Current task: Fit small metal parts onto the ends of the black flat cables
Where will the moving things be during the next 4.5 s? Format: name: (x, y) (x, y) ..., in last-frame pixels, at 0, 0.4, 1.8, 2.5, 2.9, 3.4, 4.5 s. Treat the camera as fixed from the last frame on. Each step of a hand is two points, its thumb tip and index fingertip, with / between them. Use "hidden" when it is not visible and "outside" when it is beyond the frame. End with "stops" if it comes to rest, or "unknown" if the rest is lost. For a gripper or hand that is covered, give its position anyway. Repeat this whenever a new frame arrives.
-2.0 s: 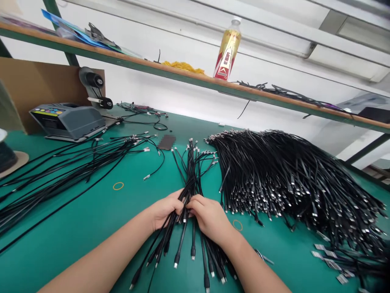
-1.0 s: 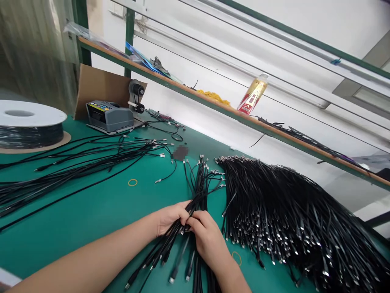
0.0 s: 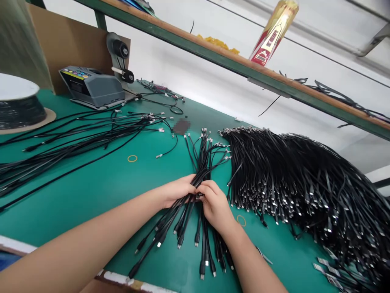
left hand: (201, 198)/(206, 183) (198, 195)/(204, 182) (199, 194)/(199, 183) (198, 193)/(200, 186) (195, 190)/(196, 188) (198, 185)/(195, 189) (195, 190)/(194, 192)
right hand: (203, 196)/(194, 194) (197, 204)/(186, 204) (188, 260)/(180, 251) (184, 267)/(184, 260) (194, 225)/(179, 219) (185, 223)/(180, 221) (190, 221)/(187, 226)

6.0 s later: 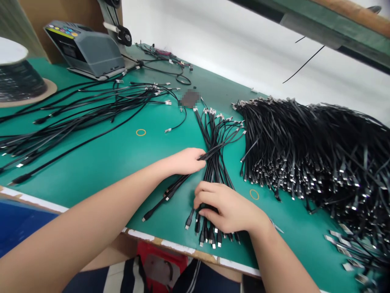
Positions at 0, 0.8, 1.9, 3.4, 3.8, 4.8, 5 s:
left hand: (205, 163)/(206, 165) (205, 163)/(206, 165) (214, 158)/(210, 167) (212, 160)/(212, 166) (209, 159)/(204, 166) (214, 159)/(207, 164) (209, 161)/(200, 169)
right hand: (202, 211)/(197, 211) (203, 209)/(203, 216) (203, 195)/(199, 197) (195, 191)/(194, 193) (197, 195)/(194, 198) (191, 200)/(187, 198) (192, 197)/(192, 198)

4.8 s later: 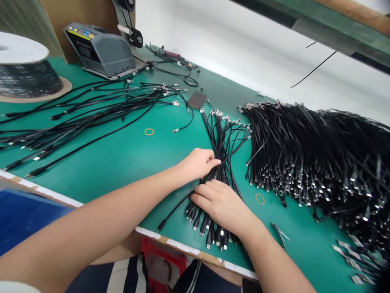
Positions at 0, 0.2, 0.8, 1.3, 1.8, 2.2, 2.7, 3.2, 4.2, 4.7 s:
left hand: (220, 161)/(213, 166) (216, 163)/(206, 171) (213, 178)/(202, 181) (220, 173)/(212, 173) (228, 168)/(216, 173) (223, 182)/(209, 177) (217, 185)/(206, 187) (221, 183)/(207, 182) unknown
right hand: (196, 201)/(193, 199) (198, 198)/(197, 199) (211, 185)/(206, 185) (211, 186)/(205, 184) (209, 186)/(205, 187) (210, 200)/(206, 200) (240, 169)/(235, 167) (237, 168)/(239, 178) (224, 160)/(223, 175) (221, 162)/(223, 174)

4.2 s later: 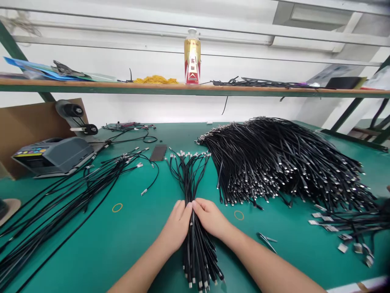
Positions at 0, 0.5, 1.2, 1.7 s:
bundle of black flat cables: (191, 210) (190, 208) (184, 207) (179, 205)
right hand: (191, 200)/(198, 213) (190, 202)/(197, 212) (192, 201)/(191, 202) (186, 224)/(179, 206)

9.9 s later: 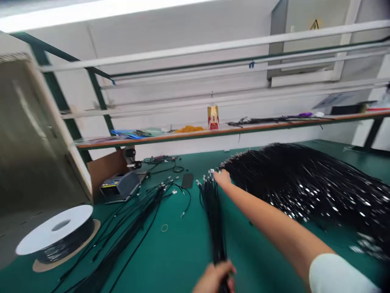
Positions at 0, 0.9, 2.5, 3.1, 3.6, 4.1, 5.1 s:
bundle of black flat cables: (216, 228) (212, 224) (216, 211) stops
single black flat cable: hidden (254, 222) (230, 205) (229, 207) (228, 205) (228, 207) (226, 210)
left hand: (223, 252)/(228, 254) (220, 241)/(220, 237) (227, 220)/(226, 219) (227, 219)/(226, 214) (224, 218)/(225, 215) (226, 219)/(224, 217) (228, 219)/(226, 218)
right hand: (209, 171)/(210, 170) (293, 252)/(290, 254) (250, 215)/(255, 223) (231, 241)/(234, 243) (234, 231)/(235, 237) (234, 231)/(237, 238) (233, 235)/(236, 246)

